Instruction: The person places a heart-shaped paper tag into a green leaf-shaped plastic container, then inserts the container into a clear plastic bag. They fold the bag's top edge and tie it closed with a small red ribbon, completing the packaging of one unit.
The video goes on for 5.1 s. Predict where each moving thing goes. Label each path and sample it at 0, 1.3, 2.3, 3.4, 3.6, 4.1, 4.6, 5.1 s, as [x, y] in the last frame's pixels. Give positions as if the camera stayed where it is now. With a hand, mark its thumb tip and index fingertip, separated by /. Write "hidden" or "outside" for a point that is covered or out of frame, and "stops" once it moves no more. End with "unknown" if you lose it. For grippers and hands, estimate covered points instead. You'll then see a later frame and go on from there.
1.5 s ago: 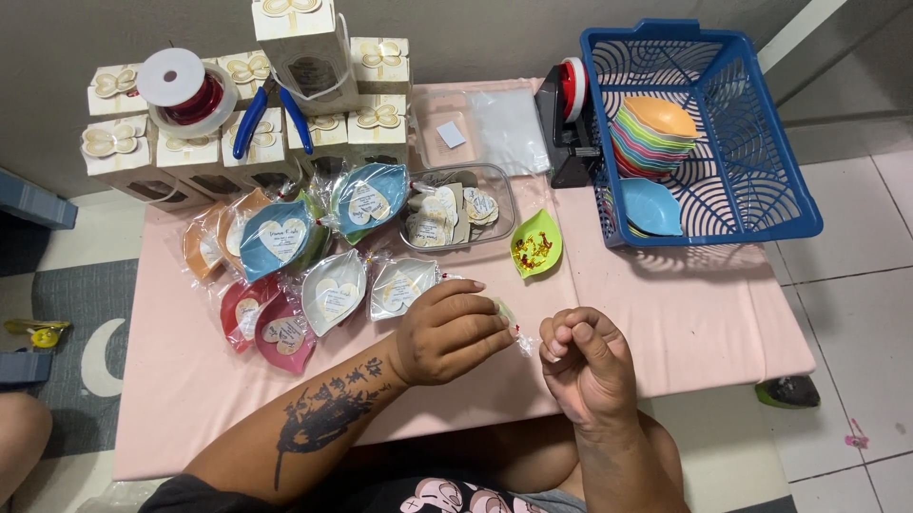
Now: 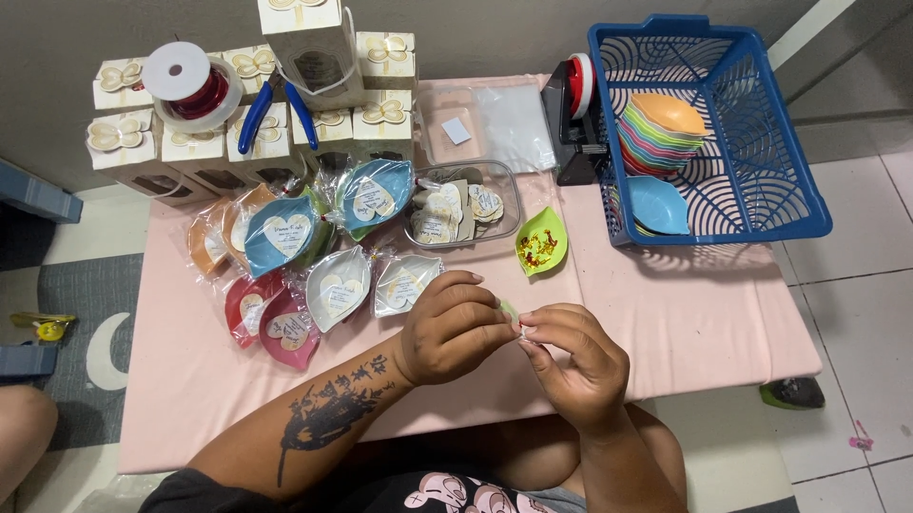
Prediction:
green leaf-shaped dish in clear bag: [504, 311] [505, 310] [500, 355] [497, 364] [497, 364] [498, 362] stops
left hand: [510, 335]/[513, 329] [518, 327]/[518, 327] [505, 302]/[504, 299] [514, 305]/[506, 300] [511, 303]/[504, 298] [511, 301]/[504, 296] [506, 295]/[499, 293] [505, 293]/[499, 291]
right hand: [525, 340]/[528, 333] [523, 334]/[520, 336] [529, 341]/[537, 324] [538, 321]/[526, 305] [534, 323]/[523, 305] [534, 320]/[521, 305] [562, 313]/[545, 303] [580, 324]/[565, 319]

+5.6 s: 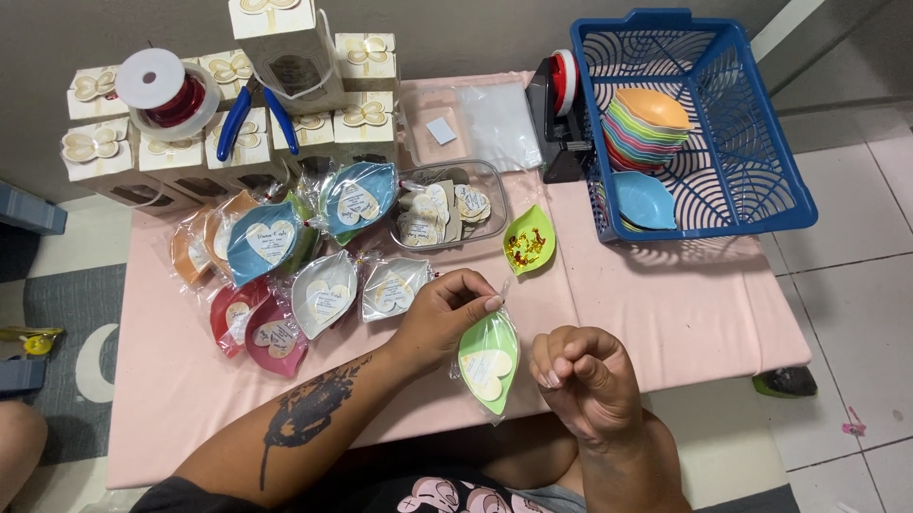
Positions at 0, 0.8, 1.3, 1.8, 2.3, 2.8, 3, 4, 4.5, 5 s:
green leaf-shaped dish in clear bag: [486, 361] [487, 362] [488, 362] [489, 359] [492, 336] [495, 317] [493, 305] stops
left hand: [499, 302]/[492, 301] [500, 305]/[493, 303] [500, 306]/[494, 304] [499, 302]/[492, 301] [484, 289]/[478, 280] [512, 331]/[507, 322] [505, 328]/[502, 335] [505, 311]/[504, 321] [502, 308]/[509, 308] [504, 308]/[507, 311]
right hand: [576, 365]/[568, 357] [569, 347]/[569, 342] [571, 352]/[570, 345] [566, 334]/[565, 332] [505, 324]/[510, 293] [518, 309]/[520, 306] [525, 357]/[527, 325] [526, 323]/[526, 322] stops

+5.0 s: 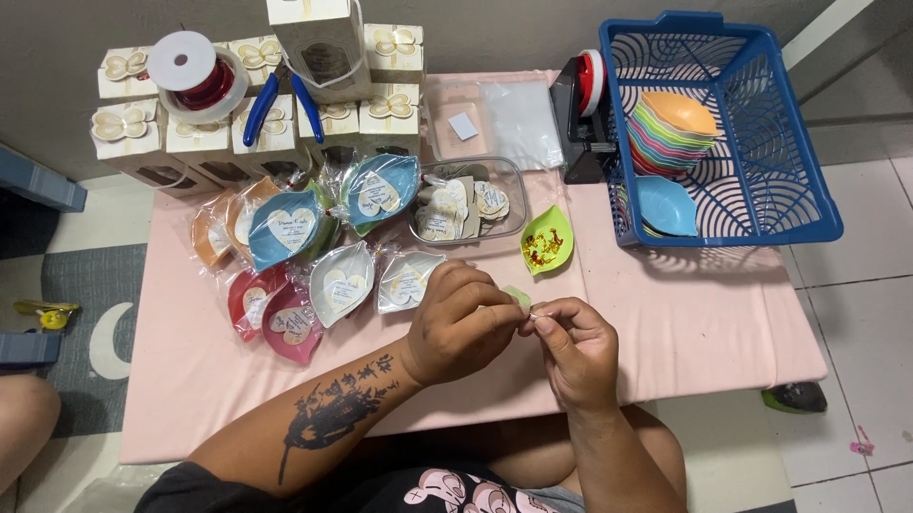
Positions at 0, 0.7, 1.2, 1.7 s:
green leaf-shaped dish in clear bag: [512, 301] [508, 328] [482, 302] [386, 283]
left hand: [522, 308]/[527, 311] [498, 281]/[493, 275] [484, 272]/[485, 266] [388, 245]/[386, 233]
right hand: [542, 319]/[541, 317] [568, 322]/[549, 300] [553, 313]/[534, 299] [539, 307]/[527, 298]

